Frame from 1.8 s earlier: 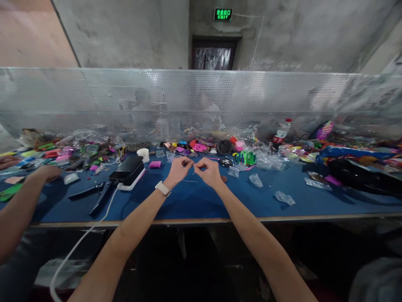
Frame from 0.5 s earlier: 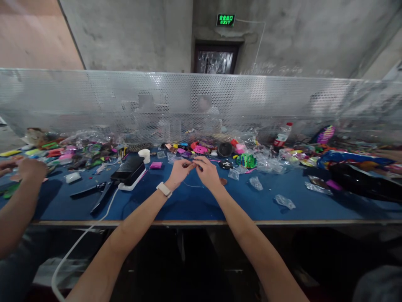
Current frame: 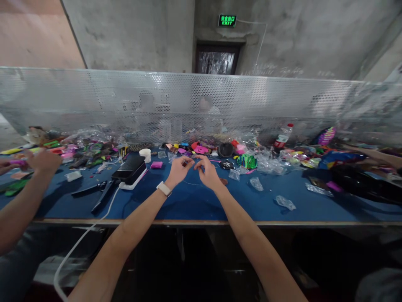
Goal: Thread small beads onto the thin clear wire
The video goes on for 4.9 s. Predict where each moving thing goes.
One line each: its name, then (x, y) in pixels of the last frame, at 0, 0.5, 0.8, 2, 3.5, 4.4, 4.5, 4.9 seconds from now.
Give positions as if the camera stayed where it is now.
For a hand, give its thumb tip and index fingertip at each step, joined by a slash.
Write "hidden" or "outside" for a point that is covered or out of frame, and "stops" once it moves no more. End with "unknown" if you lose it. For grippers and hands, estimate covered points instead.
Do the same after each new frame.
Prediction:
right hand: (200, 168)/(194, 156) (194, 168)/(195, 167) (198, 162)/(199, 169) (197, 160)/(200, 168) (195, 169)/(193, 164) (197, 162)/(200, 169) (197, 163)/(199, 165) (198, 164)/(193, 163)

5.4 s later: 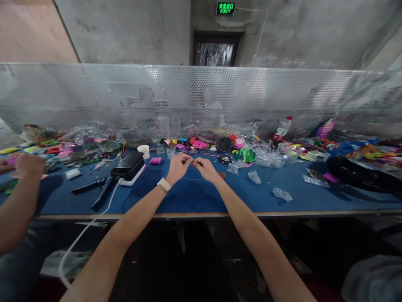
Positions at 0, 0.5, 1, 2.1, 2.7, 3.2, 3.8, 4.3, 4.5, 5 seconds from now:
right hand: (195, 163)/(192, 166) (193, 165)/(193, 163) (195, 157)/(199, 167) (196, 157)/(195, 160) (199, 162)/(195, 162) (195, 163)/(197, 164) (198, 157)/(198, 162) (198, 158)/(197, 161) (198, 158)/(196, 156) (198, 160)/(193, 159)

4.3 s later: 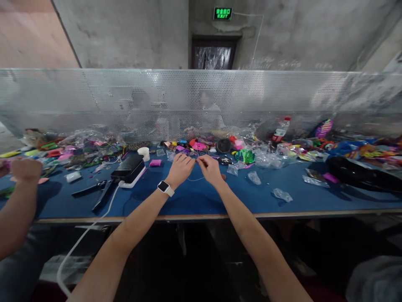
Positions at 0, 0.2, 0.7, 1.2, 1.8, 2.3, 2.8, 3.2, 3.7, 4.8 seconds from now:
right hand: (197, 159)/(196, 162) (198, 159)/(196, 158) (198, 162)/(192, 160) (198, 166)/(194, 159) (197, 159)/(199, 167) (198, 162)/(194, 160) (197, 162)/(196, 167) (195, 166)/(195, 166) (197, 159)/(201, 168) (199, 167)/(194, 163)

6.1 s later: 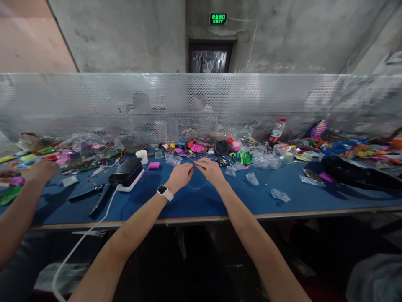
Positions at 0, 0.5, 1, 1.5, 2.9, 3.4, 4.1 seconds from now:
right hand: (196, 165)/(192, 164) (196, 168)/(194, 169) (194, 171)/(198, 171) (195, 164)/(198, 166) (196, 172)/(195, 170) (196, 164)/(199, 171) (197, 166)/(194, 166)

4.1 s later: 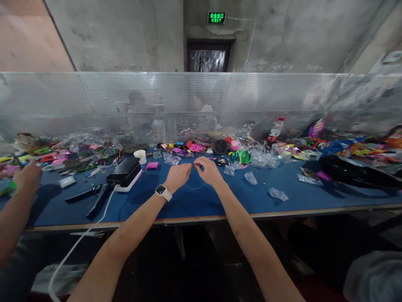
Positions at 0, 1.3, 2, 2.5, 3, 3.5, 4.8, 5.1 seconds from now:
right hand: (195, 165)/(192, 166) (195, 164)/(199, 172) (195, 165)/(191, 162) (196, 166)/(191, 161) (196, 171)/(194, 169) (195, 166)/(197, 174) (199, 172)/(193, 172) (195, 173)/(193, 172)

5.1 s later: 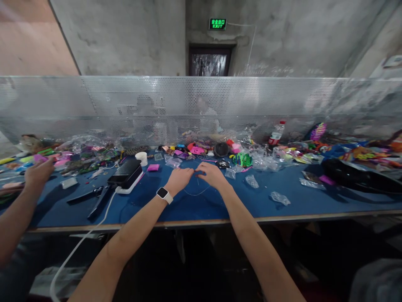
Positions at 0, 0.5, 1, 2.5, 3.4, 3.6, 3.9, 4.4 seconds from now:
right hand: (197, 176)/(194, 174) (198, 167)/(201, 175) (197, 169)/(193, 170) (197, 170)/(199, 177) (198, 172)/(194, 173) (200, 174)/(195, 170) (198, 178)/(195, 171) (196, 171)/(201, 178)

